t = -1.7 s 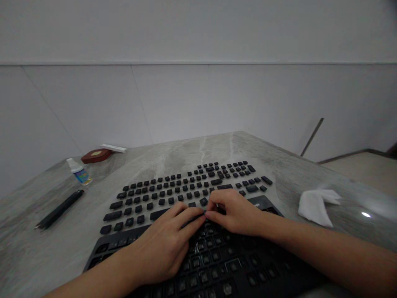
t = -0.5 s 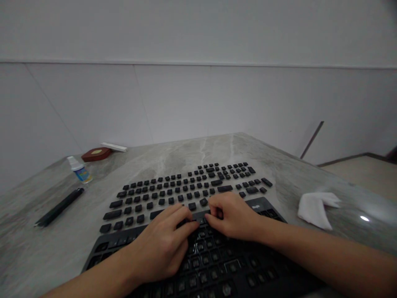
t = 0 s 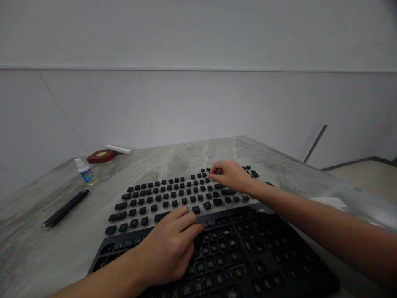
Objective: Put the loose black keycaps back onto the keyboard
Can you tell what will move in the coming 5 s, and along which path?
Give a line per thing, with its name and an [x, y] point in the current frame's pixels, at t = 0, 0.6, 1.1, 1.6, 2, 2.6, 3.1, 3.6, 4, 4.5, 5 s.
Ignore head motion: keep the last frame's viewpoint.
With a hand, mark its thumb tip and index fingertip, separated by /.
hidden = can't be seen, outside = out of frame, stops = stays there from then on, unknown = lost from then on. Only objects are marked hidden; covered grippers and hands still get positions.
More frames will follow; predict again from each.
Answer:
small black keycap: [203, 170] [202, 170] [205, 173] [216, 220] stops
left hand: [189, 237]/[207, 233] [182, 227]/[198, 223] [185, 236]/[203, 234] [191, 245]/[215, 236] stops
right hand: [210, 176]/[211, 179] [199, 170]/[201, 167] [206, 178]/[206, 179] [222, 222]/[220, 227] [223, 223]/[218, 228] [222, 224]/[224, 229] [227, 227]/[227, 232] [223, 223]/[222, 227] [227, 228]/[225, 233] [224, 223]/[221, 228] [222, 223]/[218, 227]

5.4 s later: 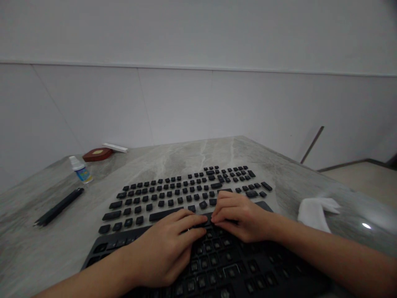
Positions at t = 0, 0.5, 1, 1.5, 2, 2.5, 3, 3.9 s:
left hand: [186, 245]/[210, 235] [186, 245]/[210, 234] [186, 246]/[210, 234] [186, 247]/[211, 234] [187, 245]/[210, 227] [187, 246]/[211, 228] [187, 249]/[211, 229] [188, 250]/[211, 226]
right hand: [217, 223]/[213, 227] [218, 219]/[217, 224] [219, 222]/[219, 228] [220, 228]/[222, 234] [220, 219]/[219, 224] [218, 211]/[215, 214] [214, 176]/[212, 177] [199, 169]/[201, 165]

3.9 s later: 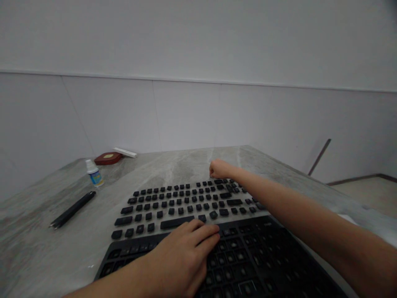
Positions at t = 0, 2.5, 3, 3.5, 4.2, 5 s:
small black keycap: [212, 176] [231, 230] [232, 230] [235, 230] stops
right hand: [207, 177]/[209, 174] [238, 233]/[238, 240] [239, 233]/[238, 238] [242, 233]/[239, 239] [241, 235]/[241, 241] [245, 229]/[240, 233]

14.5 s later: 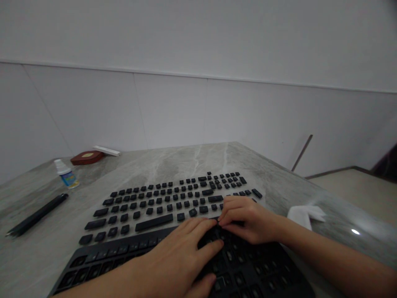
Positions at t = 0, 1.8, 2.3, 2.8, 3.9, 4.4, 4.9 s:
right hand: [225, 225]/[221, 231] [225, 226]/[223, 232] [225, 226]/[224, 232] [227, 228]/[225, 232] [226, 235]/[233, 241] [224, 215]/[240, 227] [212, 168]/[213, 166]

